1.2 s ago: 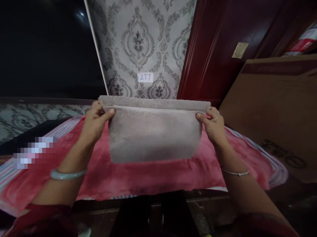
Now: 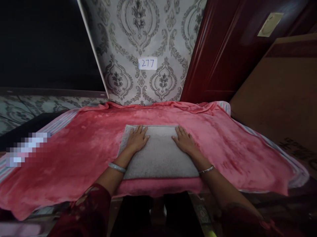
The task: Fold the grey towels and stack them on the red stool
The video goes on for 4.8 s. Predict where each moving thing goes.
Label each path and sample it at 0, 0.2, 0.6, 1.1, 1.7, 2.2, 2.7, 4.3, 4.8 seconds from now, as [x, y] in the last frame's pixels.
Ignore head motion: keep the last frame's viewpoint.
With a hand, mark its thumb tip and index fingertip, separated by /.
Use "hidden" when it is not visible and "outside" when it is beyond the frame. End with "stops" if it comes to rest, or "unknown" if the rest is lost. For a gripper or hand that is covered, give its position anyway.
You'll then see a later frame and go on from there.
right hand: [172, 137]/[175, 128] [176, 136]/[178, 129] [176, 137]/[178, 129] [177, 137]/[179, 129] [140, 143]/[141, 133] [181, 140]/[185, 132] [127, 177]/[128, 158] unknown

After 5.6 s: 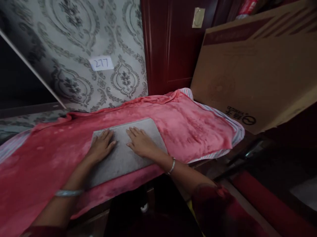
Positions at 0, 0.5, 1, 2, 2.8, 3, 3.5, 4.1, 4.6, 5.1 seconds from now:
grey towel: [125, 150] [125, 150] [125, 150] [125, 150] [134, 152] [135, 151] [140, 154] [132, 148] [119, 139] [123, 152]
left hand: [115, 143]/[114, 134] [116, 146]/[115, 137] [92, 147]/[96, 144] [116, 138]/[112, 131] [100, 139]/[92, 137] [99, 140]/[92, 136] [102, 140]/[93, 137] [96, 134]/[95, 130] [73, 155]/[69, 152] [69, 182]/[81, 170]
right hand: [127, 144]/[126, 131] [140, 133]/[141, 124] [142, 132]/[145, 125] [141, 128]/[143, 123] [149, 127]/[152, 119] [149, 127]/[153, 119] [150, 126]/[155, 119] [146, 121]/[148, 118] [159, 133]/[158, 124] [162, 154]/[157, 147]

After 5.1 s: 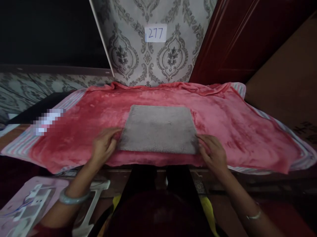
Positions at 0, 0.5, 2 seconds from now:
left hand: [115, 137]/[123, 131] [152, 141]/[151, 129] [131, 144]/[133, 134]
right hand: [198, 144]/[192, 135] [160, 143]/[162, 129] [162, 141]/[167, 129]

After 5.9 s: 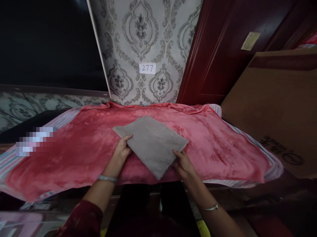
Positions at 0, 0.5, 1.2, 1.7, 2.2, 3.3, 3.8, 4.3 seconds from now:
grey towel: [152, 144] [141, 153] [144, 152] [152, 143] [152, 144] [155, 128] [171, 129] [288, 170]
left hand: [133, 136]/[133, 131] [124, 149]/[125, 145] [126, 145]/[124, 142] [135, 134]/[135, 129] [136, 135]/[134, 129] unknown
right hand: [171, 151]/[174, 145] [178, 152]/[174, 153] [160, 134]/[158, 132] [174, 137]/[172, 133] [177, 137]/[174, 132] [172, 133]/[171, 124] [177, 128]/[177, 120] outside

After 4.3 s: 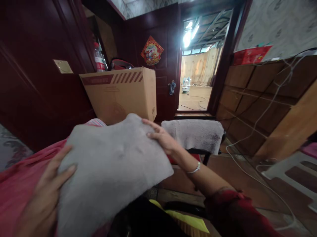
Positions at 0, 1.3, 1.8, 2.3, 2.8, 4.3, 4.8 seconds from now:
grey towel: [111, 168] [193, 133] [193, 135] [188, 135] [188, 135] [188, 135] hidden
left hand: [95, 152]/[87, 139] [168, 119]/[169, 114] [189, 134]/[185, 115] [185, 136]/[184, 115] [179, 137]/[178, 116] outside outside
right hand: [147, 137]/[142, 121] [220, 117]/[218, 113] [198, 128]/[196, 113] [200, 134]/[198, 114] [199, 134]/[197, 115] unknown

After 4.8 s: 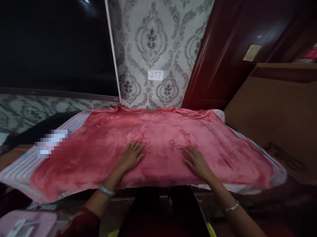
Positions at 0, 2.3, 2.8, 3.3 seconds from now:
pink fleece blanket: [156, 146] [146, 136] [155, 139] [155, 139]
left hand: [143, 154]/[143, 146] [76, 124]/[75, 123] unknown

